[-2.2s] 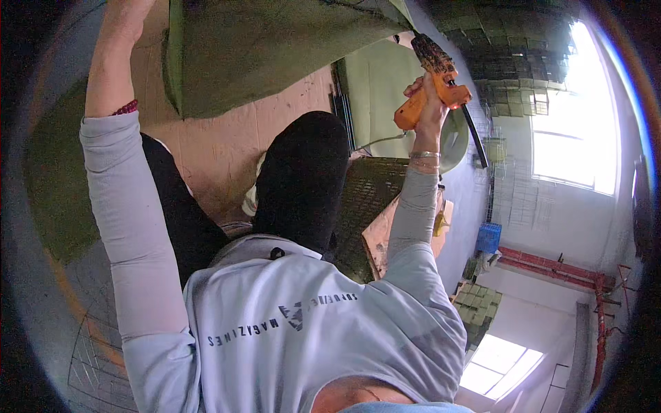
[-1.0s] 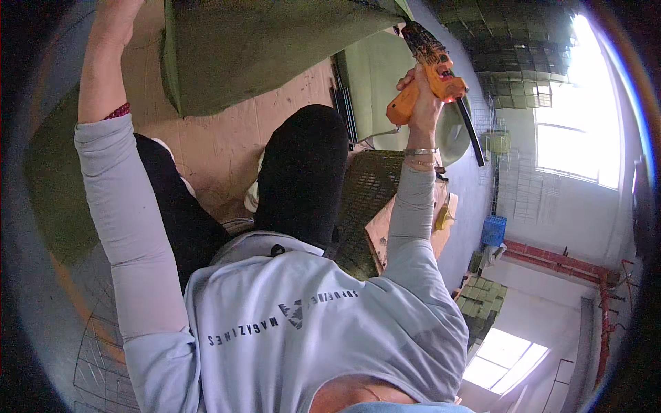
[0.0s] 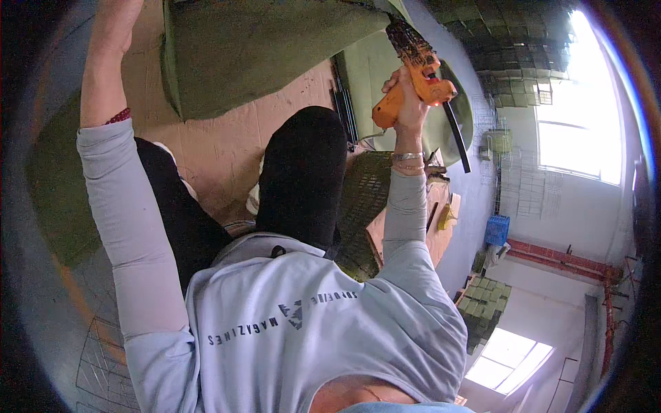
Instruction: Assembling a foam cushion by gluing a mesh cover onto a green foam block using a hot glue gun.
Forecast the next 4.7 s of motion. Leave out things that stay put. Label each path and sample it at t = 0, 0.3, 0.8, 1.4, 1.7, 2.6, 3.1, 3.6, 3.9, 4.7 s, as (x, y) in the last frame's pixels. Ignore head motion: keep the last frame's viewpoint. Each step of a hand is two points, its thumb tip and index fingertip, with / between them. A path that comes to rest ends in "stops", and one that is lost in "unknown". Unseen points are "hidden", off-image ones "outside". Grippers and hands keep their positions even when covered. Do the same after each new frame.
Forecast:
orange hot glue gun: (418, 70) (419, 69) (421, 73) (430, 67) (424, 69) (417, 63) (426, 61) (415, 57) (387, 49) (295, 47)
green fabric-covered box cushion: (258, 46) (262, 45) (261, 45) (254, 52) (255, 50) (267, 30) (283, 12) outside outside outside
right hand: (403, 71)/(403, 68) (403, 72)/(402, 69) (404, 71)/(402, 69) (425, 66)/(422, 66) (417, 69)/(414, 69) (390, 71)/(390, 67) (377, 74)/(377, 71) (350, 77)/(351, 71) (322, 81)/(320, 78) (257, 103)/(257, 82)

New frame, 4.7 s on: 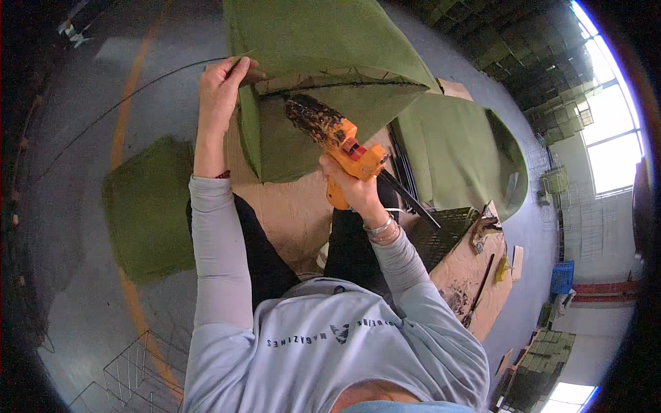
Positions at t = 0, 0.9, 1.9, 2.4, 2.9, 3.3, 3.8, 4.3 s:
orange hot glue gun: (337, 139) (320, 144) (474, 248) (477, 261) (480, 252) stops
green fabric-covered box cushion: (318, 81) (322, 78) (326, 72) (325, 75) (331, 74) (328, 67) (324, 76) (318, 75)
left hand: (246, 60)/(254, 64) (248, 60)/(259, 68) (227, 121)/(239, 106) (209, 117)/(223, 102) (219, 122)/(230, 109) (223, 128)/(229, 114) (240, 132)/(235, 129) (171, 91)/(189, 100)
right hand: (322, 172)/(321, 156) (306, 171)/(309, 164) (478, 250)/(472, 238) (481, 260)/(475, 259) (482, 230)/(477, 229) (456, 179)/(449, 173) (392, 114)/(402, 102) (442, 116)/(415, 118)

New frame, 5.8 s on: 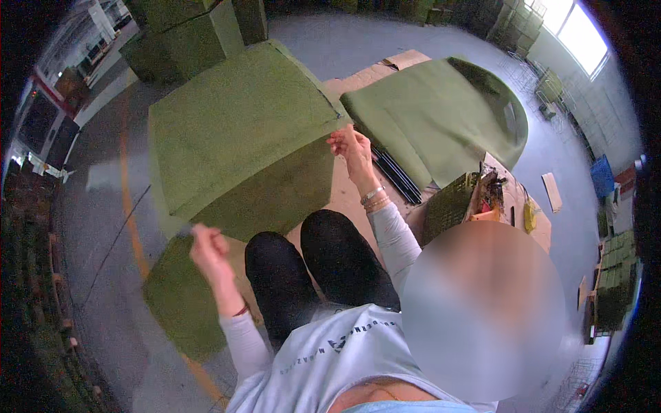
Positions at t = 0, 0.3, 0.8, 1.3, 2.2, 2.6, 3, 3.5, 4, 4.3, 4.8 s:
left hand: (202, 224)/(218, 233) (298, 142)/(307, 149) (304, 137)/(313, 147) (305, 139)/(313, 151) (283, 146)/(290, 157) (276, 149)/(283, 158) (274, 149)/(279, 158) (269, 149)/(276, 162) (272, 155)/(281, 162) (264, 159)/(277, 171) (258, 164)/(270, 175)
right hand: (349, 126)/(336, 136) (328, 129)/(321, 137) (326, 129)/(322, 139) (322, 132)/(320, 140) (300, 138)/(298, 152) (289, 141)/(292, 154) (290, 141)/(291, 155) (283, 143)/(285, 156) (288, 149)/(285, 160) (281, 150)/(281, 162) (279, 153)/(280, 164)

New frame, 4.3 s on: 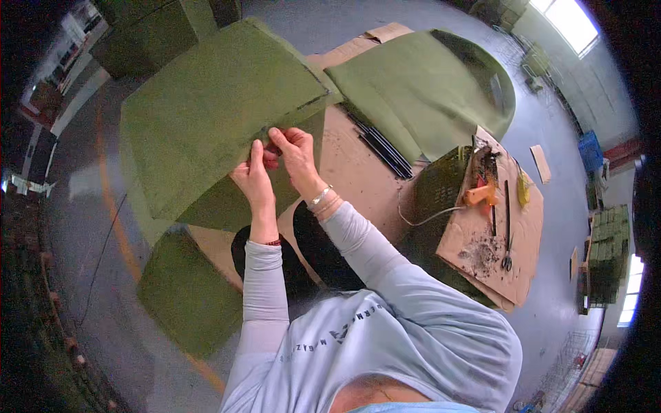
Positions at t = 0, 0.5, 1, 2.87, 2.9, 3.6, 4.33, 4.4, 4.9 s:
green fabric-covered box cushion: (227, 122) (229, 122) (226, 124) (222, 134) (221, 134) (220, 137) (216, 138) (216, 139) (234, 122)
left hand: (256, 142)/(270, 153) (249, 148)/(263, 159) (244, 149)/(258, 159) (216, 178)/(230, 184) (215, 179)/(228, 184) (198, 191)/(212, 197) (174, 213)/(182, 219) (161, 215)/(171, 221) (241, 200)/(239, 193)
right hand: (273, 130)/(273, 143) (271, 133)/(272, 145) (266, 136)/(269, 150) (232, 166)/(236, 176) (232, 168)/(235, 177) (215, 181)/(221, 193) (212, 180)/(215, 186) (213, 181)/(215, 187) (279, 143)/(277, 149)

